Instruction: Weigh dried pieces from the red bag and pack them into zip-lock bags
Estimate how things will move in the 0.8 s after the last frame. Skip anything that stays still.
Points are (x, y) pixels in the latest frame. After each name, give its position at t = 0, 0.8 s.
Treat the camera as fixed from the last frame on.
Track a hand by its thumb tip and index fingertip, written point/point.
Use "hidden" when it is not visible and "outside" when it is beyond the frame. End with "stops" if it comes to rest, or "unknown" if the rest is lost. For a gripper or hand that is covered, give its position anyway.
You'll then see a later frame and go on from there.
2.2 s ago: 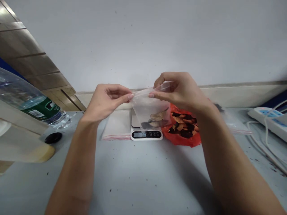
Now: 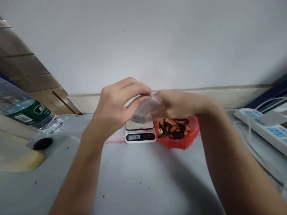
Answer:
clear zip-lock bag: (146, 110) (215, 117)
left hand: (147, 93)/(150, 100) (190, 128)/(189, 124)
right hand: (149, 116)/(150, 116) (208, 119)/(196, 105)

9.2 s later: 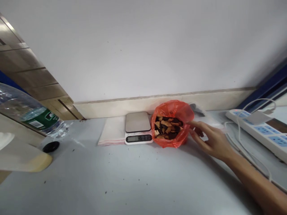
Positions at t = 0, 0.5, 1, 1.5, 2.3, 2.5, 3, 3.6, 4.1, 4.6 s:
handful of dried brown pieces: hidden hidden hidden hidden hidden hidden (163, 119) (164, 108) (132, 118) (133, 120)
right hand: (190, 129)/(181, 125) (169, 118)/(174, 124) (160, 118)/(161, 119) (159, 129)/(158, 123) (156, 126)/(156, 125) (158, 122)/(157, 124) (160, 122)/(157, 124) (166, 120)/(159, 116) (139, 124)/(131, 119) (137, 120)/(133, 116)

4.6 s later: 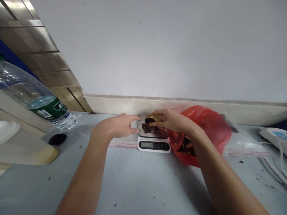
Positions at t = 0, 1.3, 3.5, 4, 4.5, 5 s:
clear zip-lock bag: hidden (125, 132) (129, 128) (130, 130) stops
left hand: (136, 130)/(138, 121) (118, 136)/(126, 136) (130, 122)/(129, 122) (131, 126)/(133, 126) (132, 128)/(134, 128) (131, 130)/(134, 129)
right hand: (154, 123)/(149, 118) (180, 117)/(179, 121) (180, 108)/(177, 105) (197, 131)/(192, 132) (197, 121)/(189, 122) (182, 132)/(183, 134)

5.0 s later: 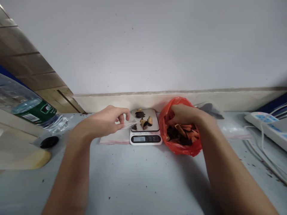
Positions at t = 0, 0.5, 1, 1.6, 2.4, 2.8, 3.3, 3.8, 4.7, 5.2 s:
left hand: (121, 126)/(124, 125) (122, 126)/(125, 125) (123, 125)/(125, 124) (123, 125)/(126, 124) (122, 125)/(127, 124) (121, 125)/(127, 124) (119, 126)/(126, 124) (119, 126)/(127, 124) (115, 127)/(124, 124) (120, 108)/(120, 105)
right hand: (172, 124)/(172, 125) (175, 117)/(174, 120) (171, 122)/(170, 124) unknown

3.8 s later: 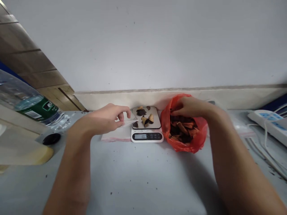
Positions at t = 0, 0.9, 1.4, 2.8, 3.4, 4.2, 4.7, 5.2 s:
clear zip-lock bag: (122, 124) (120, 124) (120, 120) (115, 121) (122, 121) (125, 119) (114, 120) (120, 129)
handful of dried brown pieces: (144, 118) (144, 118) (144, 118) (142, 114) (141, 116) (136, 109) (108, 124) (113, 133)
left hand: (120, 123)/(127, 122) (116, 125)/(124, 121) (120, 105)/(121, 102) (126, 124)/(124, 106) (131, 128)/(131, 111) (137, 127)/(137, 112) (121, 123)/(122, 104) (121, 136)/(130, 125)
right hand: (175, 116)/(176, 118) (176, 113)/(169, 113) (131, 109)/(137, 119) (139, 121)/(139, 112) (146, 115)/(138, 114) (133, 113)/(128, 110) (147, 113)/(141, 110) (138, 128)/(135, 124)

